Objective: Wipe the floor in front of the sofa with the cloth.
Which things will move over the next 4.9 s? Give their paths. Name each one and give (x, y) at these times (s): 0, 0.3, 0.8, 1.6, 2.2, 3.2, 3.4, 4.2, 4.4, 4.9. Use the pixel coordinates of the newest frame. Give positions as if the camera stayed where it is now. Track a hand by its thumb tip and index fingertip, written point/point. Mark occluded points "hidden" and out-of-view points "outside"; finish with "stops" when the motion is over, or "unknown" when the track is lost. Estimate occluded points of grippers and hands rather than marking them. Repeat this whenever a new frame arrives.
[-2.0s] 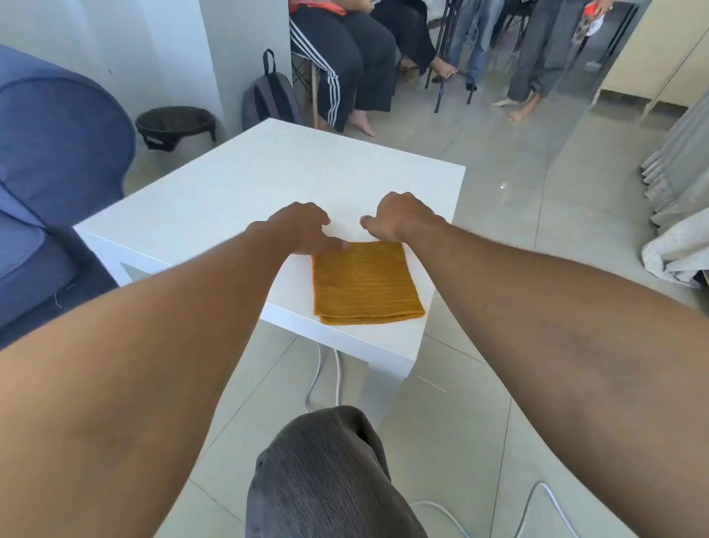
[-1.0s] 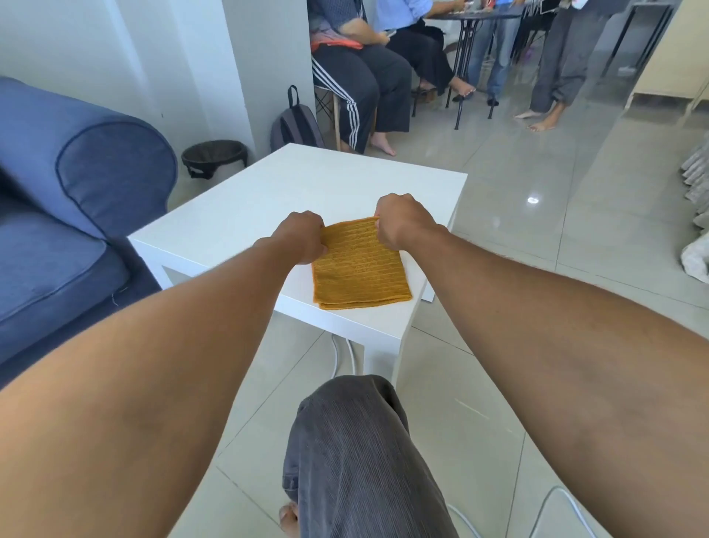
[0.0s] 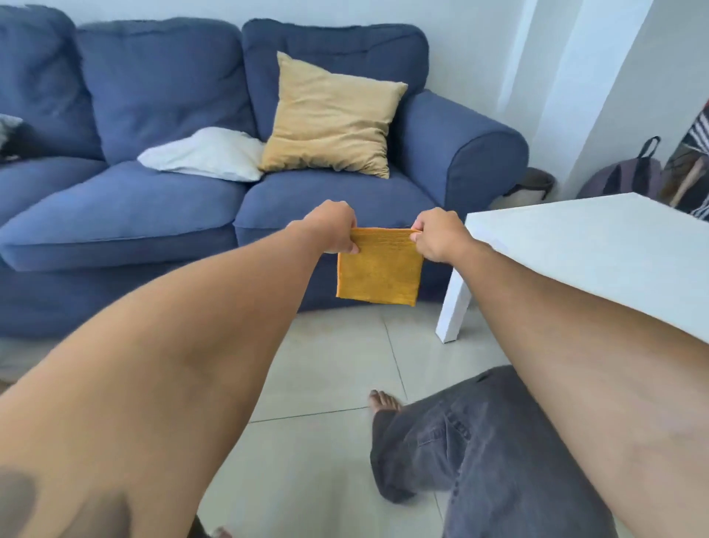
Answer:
folded yellow cloth: (380, 266) (285, 303) (245, 321) (245, 344) (242, 354) (227, 351) (260, 338) (253, 341) (282, 331) (252, 369)
left hand: (356, 254)/(348, 246) (258, 299)/(256, 293) (219, 315)/(221, 312) (266, 337)/(256, 325) (263, 348)/(256, 334) (249, 344)/(243, 331) (279, 335)/(275, 323) (273, 334)/(266, 322) (301, 327)/(296, 316) (272, 360)/(267, 345)
right hand: (413, 236)/(411, 239) (306, 279)/(304, 283) (262, 304)/(260, 306) (290, 365)/(294, 352) (290, 365)/(294, 353) (311, 371)/(314, 355) (312, 370)/(315, 355) (346, 360)/(351, 349) stops

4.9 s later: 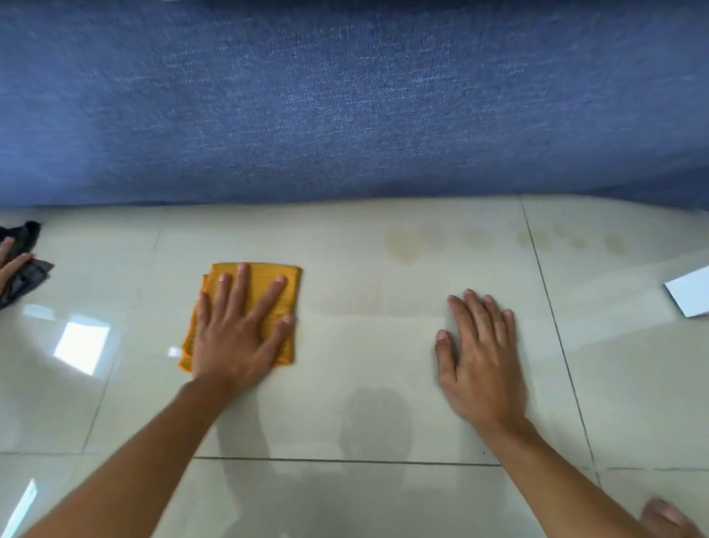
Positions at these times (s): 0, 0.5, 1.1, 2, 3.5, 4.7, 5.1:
folded yellow cloth: (244, 316) (344, 286) (202, 368) (385, 236) (294, 238) (348, 265) (500, 263)
left hand: (283, 310)/(275, 271) (386, 296)/(377, 258) (247, 368)/(237, 323) (430, 244)/(418, 212) (334, 233)/(317, 204) (392, 260)/(369, 228) (542, 278)/(540, 243)
right hand: (448, 333)/(459, 301) (452, 333)/(457, 301) (452, 336)/(457, 301) (530, 323)/(522, 302) (483, 327)/(469, 304) (607, 367)/(607, 337) (619, 371)/(611, 336)

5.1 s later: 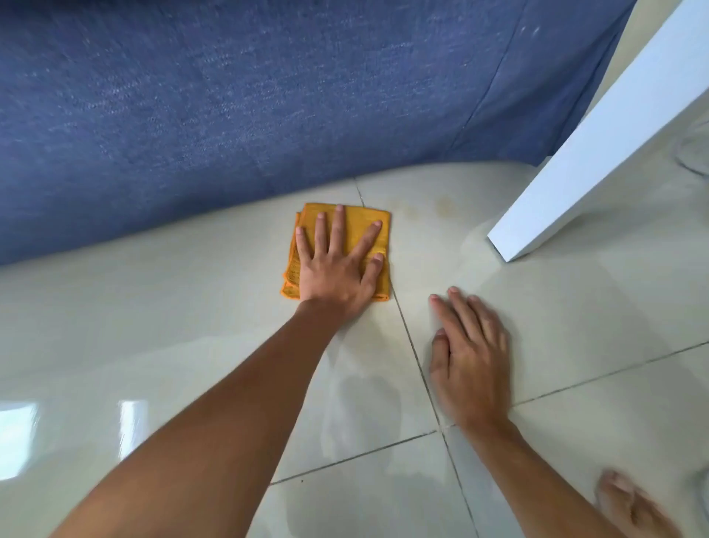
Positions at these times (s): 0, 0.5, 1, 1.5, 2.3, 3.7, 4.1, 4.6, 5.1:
folded yellow cloth: (339, 252) (235, 367) (374, 212) (286, 306) (427, 220) (393, 207) (420, 362) (182, 432) (7, 352)
left hand: (377, 257)/(373, 223) (278, 362)/(269, 317) (416, 218)/(407, 185) (326, 311)/(322, 269) (471, 236)/(468, 201) (438, 219)/(429, 187) (469, 391)/(466, 339) (233, 430)/(218, 377) (65, 323)/(45, 290)
right hand: (451, 330)/(443, 298) (456, 325)/(448, 296) (466, 317)/(483, 284) (491, 325)/(492, 287) (525, 321)/(533, 294) (521, 326)/(547, 302) (512, 319)/(530, 297) (343, 376)/(360, 335) (286, 368)/(307, 323)

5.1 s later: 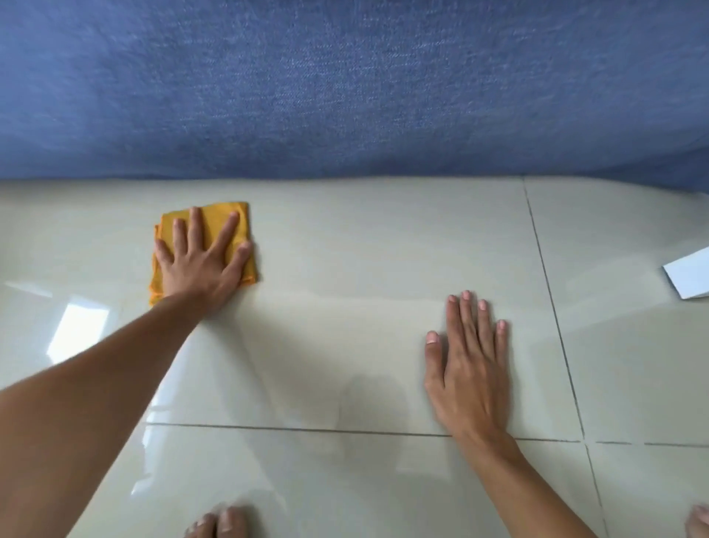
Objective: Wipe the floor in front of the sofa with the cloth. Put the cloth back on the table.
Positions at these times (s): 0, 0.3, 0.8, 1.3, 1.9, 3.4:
folded yellow cloth: (204, 252) (340, 220) (563, 331) (562, 392) (552, 394) hidden
left hand: (250, 241)/(237, 209) (380, 221)/(369, 189) (616, 369)/(612, 321) (557, 338)/(573, 297) (531, 333)/(542, 328) unknown
right hand: (439, 336)/(460, 301) (463, 329)/(479, 293) (680, 328)/(707, 296) (622, 363)/(626, 341) (610, 368)/(615, 358) unknown

